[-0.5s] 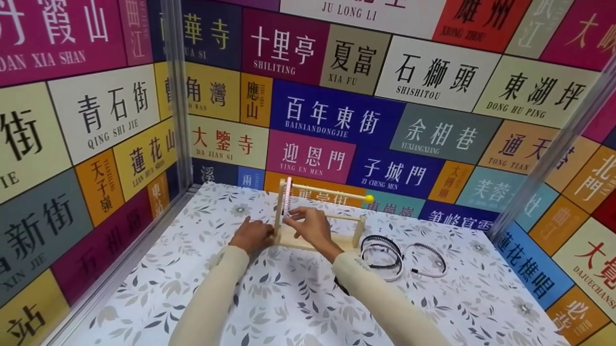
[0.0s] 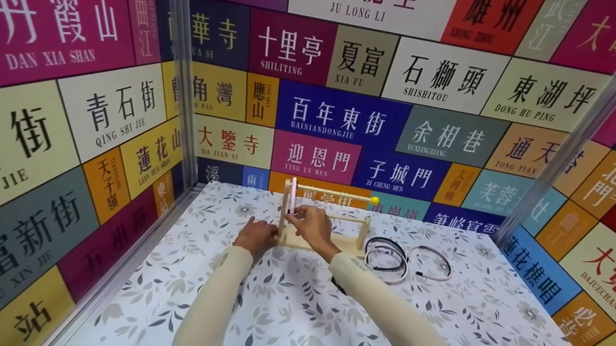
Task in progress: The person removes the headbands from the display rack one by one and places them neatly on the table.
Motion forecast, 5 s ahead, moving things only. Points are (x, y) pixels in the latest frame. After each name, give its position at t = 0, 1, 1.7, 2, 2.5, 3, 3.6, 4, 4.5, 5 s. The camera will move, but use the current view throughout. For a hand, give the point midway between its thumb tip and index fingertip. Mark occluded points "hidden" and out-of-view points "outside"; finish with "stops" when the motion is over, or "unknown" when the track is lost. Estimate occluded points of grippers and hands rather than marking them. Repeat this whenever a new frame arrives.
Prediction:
pink headband: (293, 196) (300, 190) (322, 185) (335, 184) (355, 187) (370, 188) (389, 188) (403, 196) (419, 211) (436, 230)
right hand: (295, 209) (310, 200) (337, 196) (348, 197) (369, 199) (383, 201) (404, 203) (420, 209) (441, 224) (459, 243)

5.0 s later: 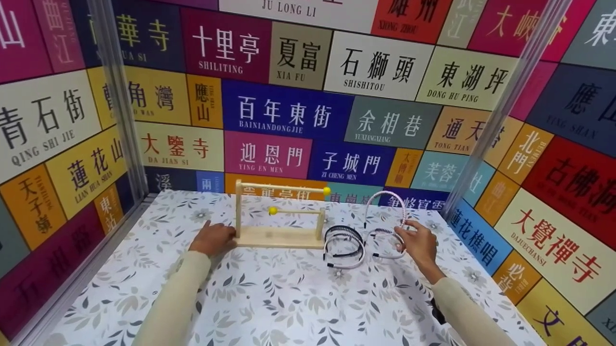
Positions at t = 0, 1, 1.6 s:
pink headband: (385, 211) (391, 240) (388, 248)
right hand: (405, 221) (411, 244) (413, 248)

